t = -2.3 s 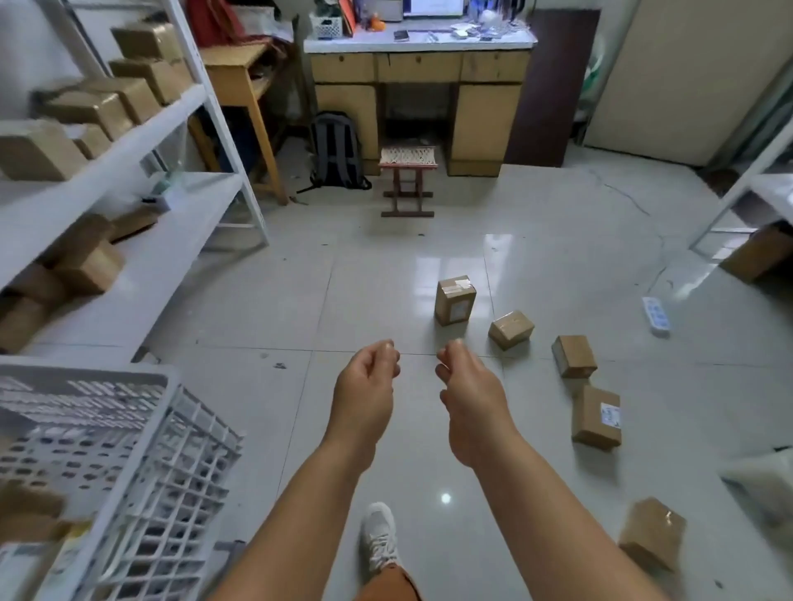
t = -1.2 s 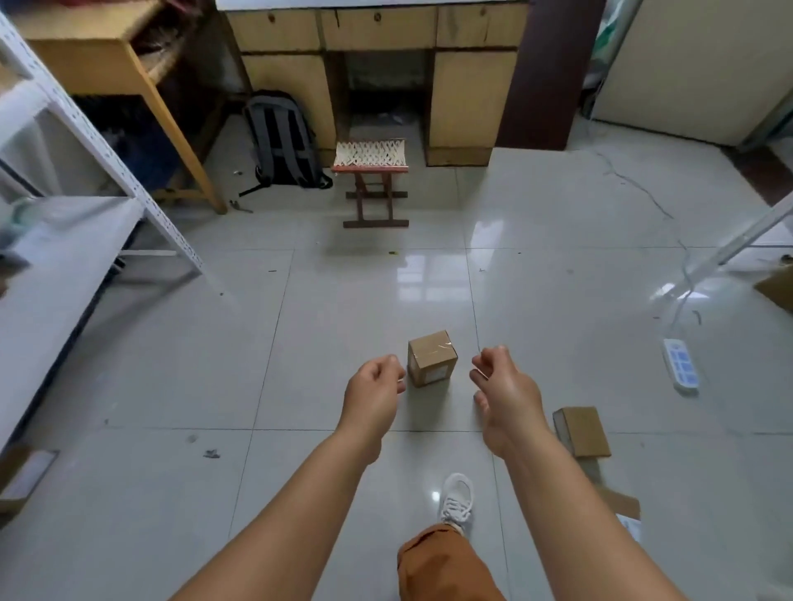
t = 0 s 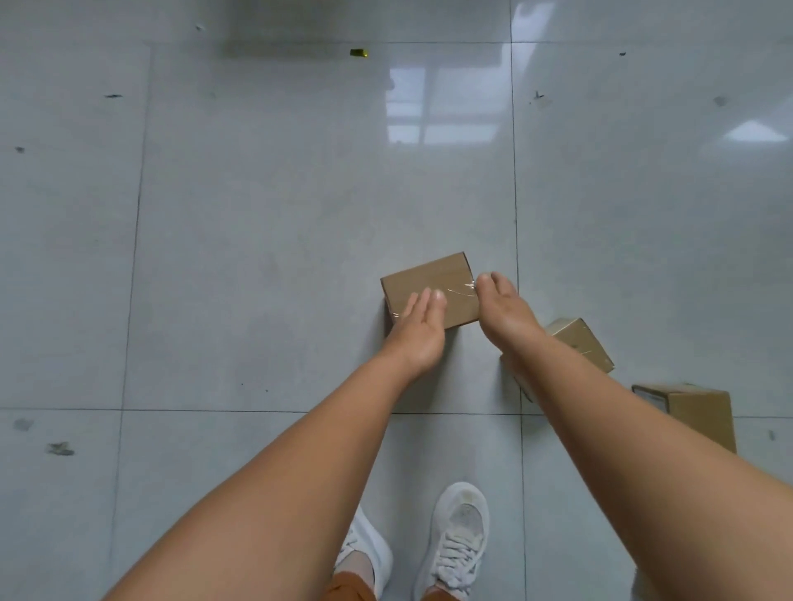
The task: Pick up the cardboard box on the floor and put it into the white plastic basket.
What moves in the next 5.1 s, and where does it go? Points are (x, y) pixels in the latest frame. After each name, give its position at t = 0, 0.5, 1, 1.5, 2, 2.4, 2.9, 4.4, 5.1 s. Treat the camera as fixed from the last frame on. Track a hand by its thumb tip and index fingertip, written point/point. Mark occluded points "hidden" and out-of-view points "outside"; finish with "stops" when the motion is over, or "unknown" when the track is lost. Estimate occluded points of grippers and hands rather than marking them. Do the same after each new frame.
long taped cardboard box: (429, 291) (377, 315) (367, 325) (364, 343) (309, 339) (27, 403) hidden hidden hidden
left hand: (439, 291)/(429, 287) (338, 306)/(329, 311) (288, 324)/(310, 340) (214, 331)/(269, 342) outside/(30, 394) unknown
right hand: (486, 273)/(483, 279) (423, 291)/(424, 292) (402, 297)/(403, 303) (417, 275)/(408, 296) (379, 183)/(398, 243) unknown

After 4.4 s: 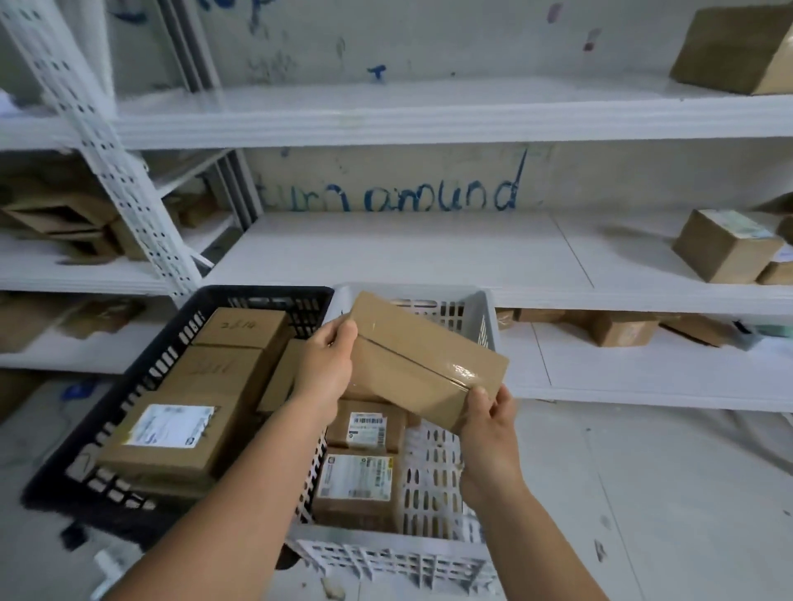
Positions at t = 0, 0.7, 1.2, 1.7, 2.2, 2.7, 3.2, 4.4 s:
long taped cardboard box: (421, 362) (451, 380) (471, 392) (456, 386) (448, 368) stops
left hand: (349, 316)/(355, 311) (422, 311)/(425, 311) (452, 331)/(463, 322) (430, 358)/(449, 348) (436, 351)/(441, 342) (457, 353)/(466, 352) (666, 581)/(685, 593) unknown
right hand: (475, 385)/(487, 371) (442, 411)/(467, 404) (445, 420)/(447, 432) (435, 410)/(448, 419) (434, 388)/(450, 401) (483, 394)/(486, 394) outside unknown

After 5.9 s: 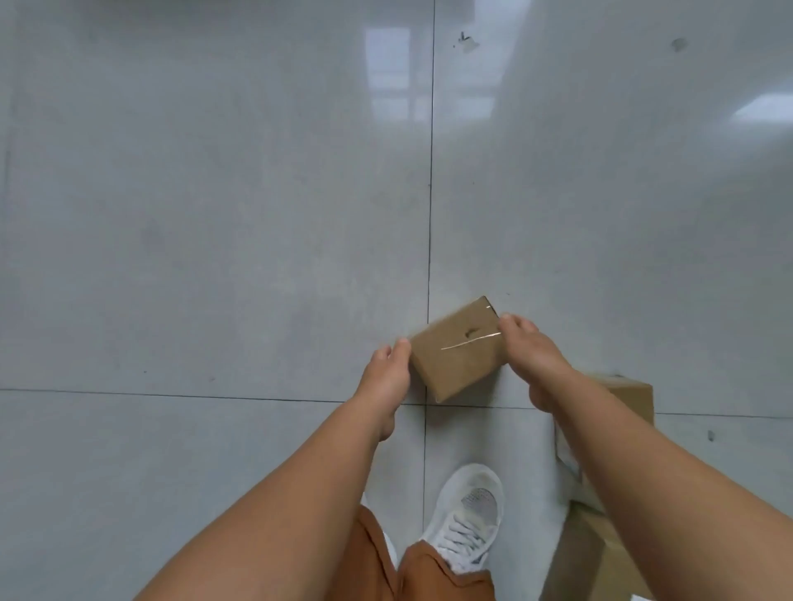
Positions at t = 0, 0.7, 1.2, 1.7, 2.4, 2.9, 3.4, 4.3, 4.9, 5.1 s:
small cardboard box with large label: (458, 349) (455, 339) (430, 221) hidden hidden hidden hidden hidden outside outside
left hand: (402, 342)/(409, 355) (367, 293)/(380, 311) unknown
right hand: (506, 316)/(505, 319) (522, 270)/(512, 282) unknown

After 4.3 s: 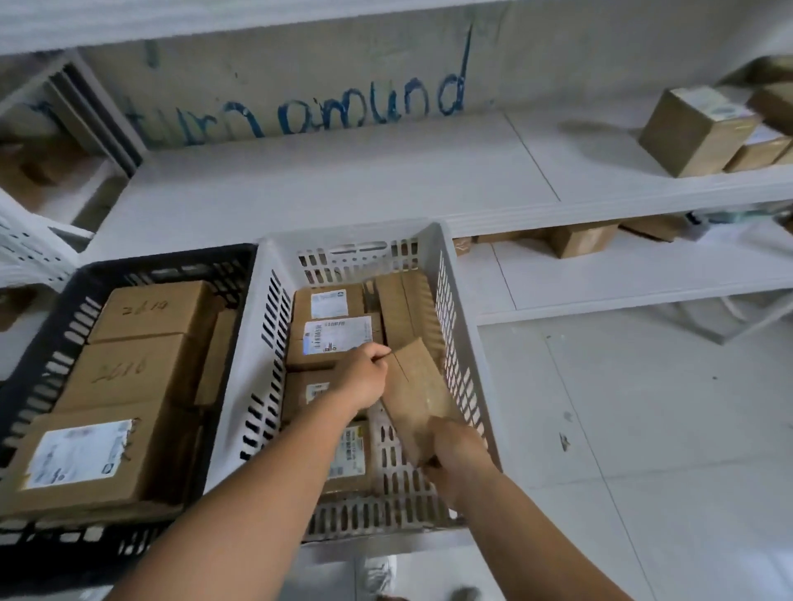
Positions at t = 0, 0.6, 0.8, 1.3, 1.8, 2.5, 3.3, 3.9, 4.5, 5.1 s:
small cardboard box with large label: (418, 399) (403, 416) (398, 410) stops
left hand: (380, 355)/(389, 349) (375, 379)/(395, 359) (367, 387)/(388, 356) (371, 373)/(378, 355) (419, 410)/(435, 418) outside unknown
right hand: (433, 440)/(422, 429) (403, 434)/(396, 433) (394, 426)/(392, 432) (401, 416)/(400, 422) (487, 459)/(451, 456) outside unknown

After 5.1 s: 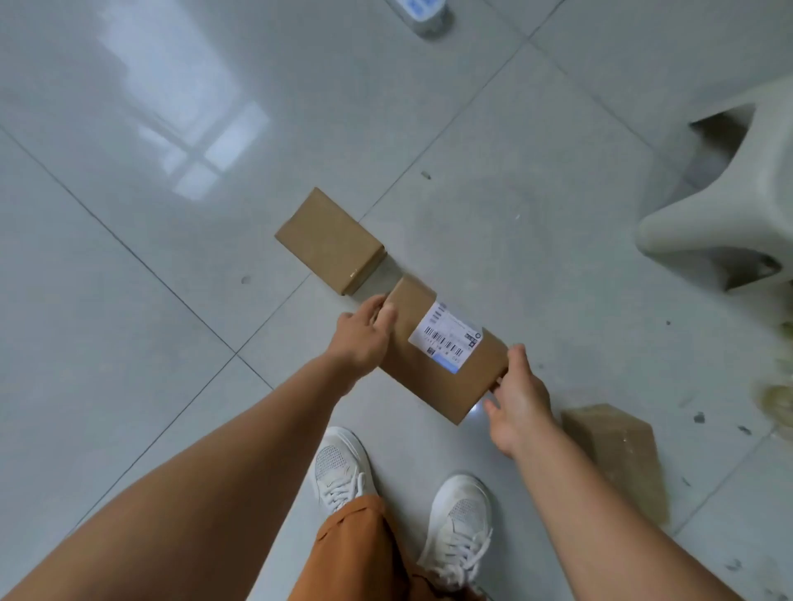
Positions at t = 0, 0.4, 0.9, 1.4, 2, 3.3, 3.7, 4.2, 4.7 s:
cardboard box with label folded over edge: (437, 349) (384, 342) hidden hidden hidden hidden hidden hidden hidden
left hand: (393, 297)/(390, 293) (121, 261)/(206, 275) unknown
right hand: (509, 349)/(487, 351) (582, 261)/(509, 290) unknown

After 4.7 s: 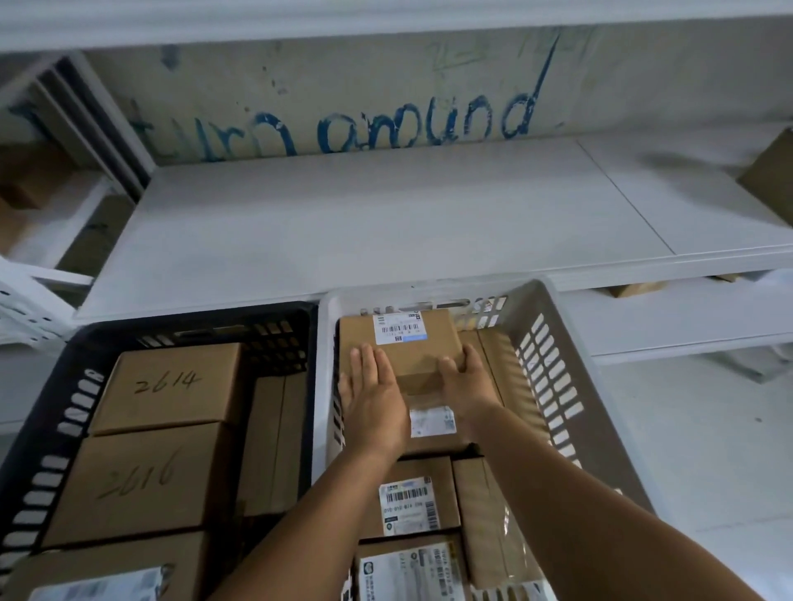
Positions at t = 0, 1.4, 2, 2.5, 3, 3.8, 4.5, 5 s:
cardboard box with label folded over edge: (403, 348) outside hidden hidden hidden hidden hidden hidden
left hand: (390, 390)/(369, 341) outside unknown
right hand: (445, 357)/(462, 343) outside unknown

